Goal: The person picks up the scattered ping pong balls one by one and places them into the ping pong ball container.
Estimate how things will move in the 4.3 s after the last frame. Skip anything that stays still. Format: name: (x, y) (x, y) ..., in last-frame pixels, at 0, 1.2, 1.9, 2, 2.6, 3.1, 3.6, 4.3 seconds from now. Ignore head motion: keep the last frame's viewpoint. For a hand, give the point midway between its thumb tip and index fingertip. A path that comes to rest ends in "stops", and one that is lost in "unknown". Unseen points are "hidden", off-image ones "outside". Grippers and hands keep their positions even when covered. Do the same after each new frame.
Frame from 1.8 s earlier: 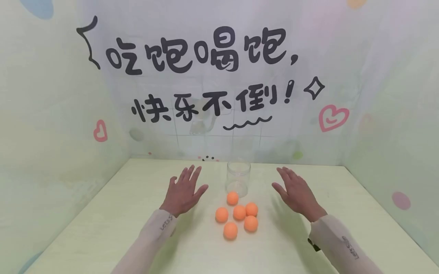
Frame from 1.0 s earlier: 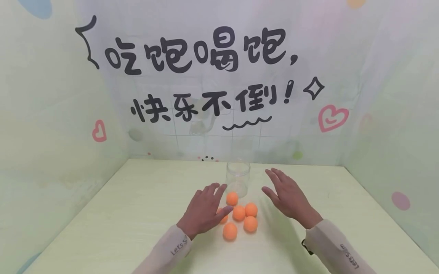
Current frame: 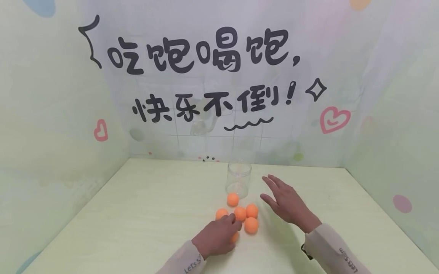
orange ping pong ball: (234, 236) (229, 226) (222, 176) (221, 170) (224, 158) (229, 163) (234, 160) (242, 158)
left hand: (230, 236) (224, 227) (221, 178) (220, 172) (222, 161) (226, 165) (229, 163) (236, 161)
right hand: (256, 187) (254, 190) (253, 187) (253, 188) (254, 192) (259, 196) (259, 199) (264, 203)

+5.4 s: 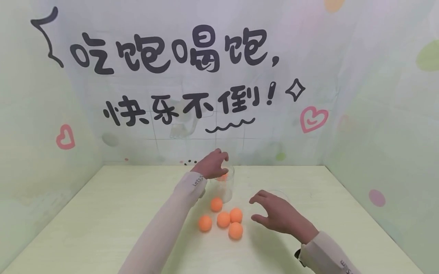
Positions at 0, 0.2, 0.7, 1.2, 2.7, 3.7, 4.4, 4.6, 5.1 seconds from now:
left hand: (221, 166) (221, 167) (218, 167) (216, 169) (205, 187) (200, 199) stops
right hand: (246, 210) (245, 211) (242, 211) (239, 211) (228, 214) (225, 229) (224, 235) stops

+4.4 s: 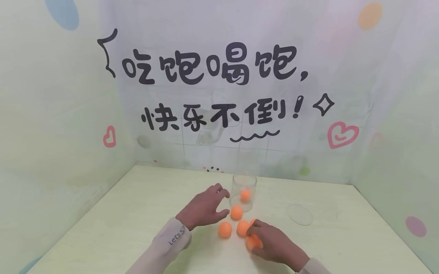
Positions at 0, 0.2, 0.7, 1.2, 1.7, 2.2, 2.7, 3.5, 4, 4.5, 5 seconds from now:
orange ping pong ball: (254, 243) (253, 244) (255, 243) (256, 237) (258, 228) (259, 213) (260, 203) (255, 196) (252, 184) (254, 174) (249, 167)
right hand: (244, 243) (244, 244) (246, 243) (247, 238) (248, 229) (249, 216) (251, 207) (247, 198) (247, 184) (247, 174) (240, 167)

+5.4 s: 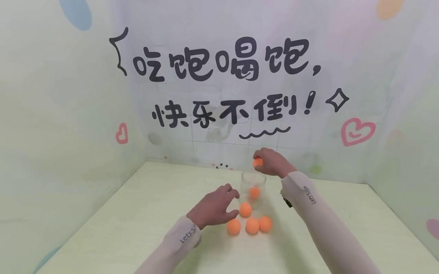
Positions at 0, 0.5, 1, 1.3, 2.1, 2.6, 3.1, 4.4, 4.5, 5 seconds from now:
orange ping pong ball: (258, 163) (244, 198) stops
right hand: (249, 164) (248, 165) (250, 166) (251, 166) (253, 167) (254, 167) (260, 171) (271, 197) (271, 200) (273, 202)

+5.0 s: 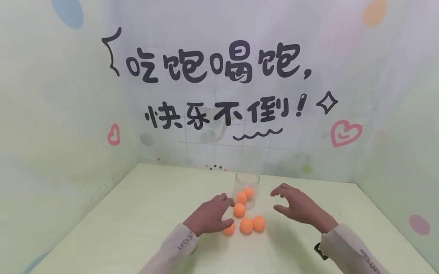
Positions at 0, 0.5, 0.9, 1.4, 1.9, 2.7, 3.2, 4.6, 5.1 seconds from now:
orange ping pong ball: (228, 228) (228, 228) (230, 230) (228, 229) (228, 221) (228, 212) (228, 195) (232, 181) (242, 175)
left hand: (226, 214) (229, 224) (225, 231) (224, 230) (224, 222) (226, 213) (225, 196) (230, 182) (239, 176)
right hand: (267, 202) (267, 205) (266, 205) (265, 206) (266, 206) (267, 208) (268, 209) (272, 212) (274, 212)

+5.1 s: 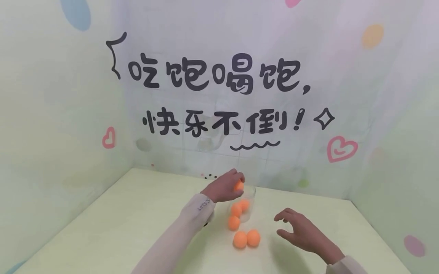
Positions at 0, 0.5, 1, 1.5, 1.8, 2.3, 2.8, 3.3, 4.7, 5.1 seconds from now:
orange ping pong ball: (239, 186) (247, 181) (248, 181) (248, 183) (247, 182) (237, 199) stops
left hand: (236, 187) (243, 182) (243, 182) (244, 184) (244, 184) (242, 185) (242, 183) (241, 184) (225, 187) (226, 188)
right hand: (269, 227) (271, 229) (274, 229) (273, 231) (273, 231) (272, 229) (271, 229) (269, 228) (265, 225) (260, 223)

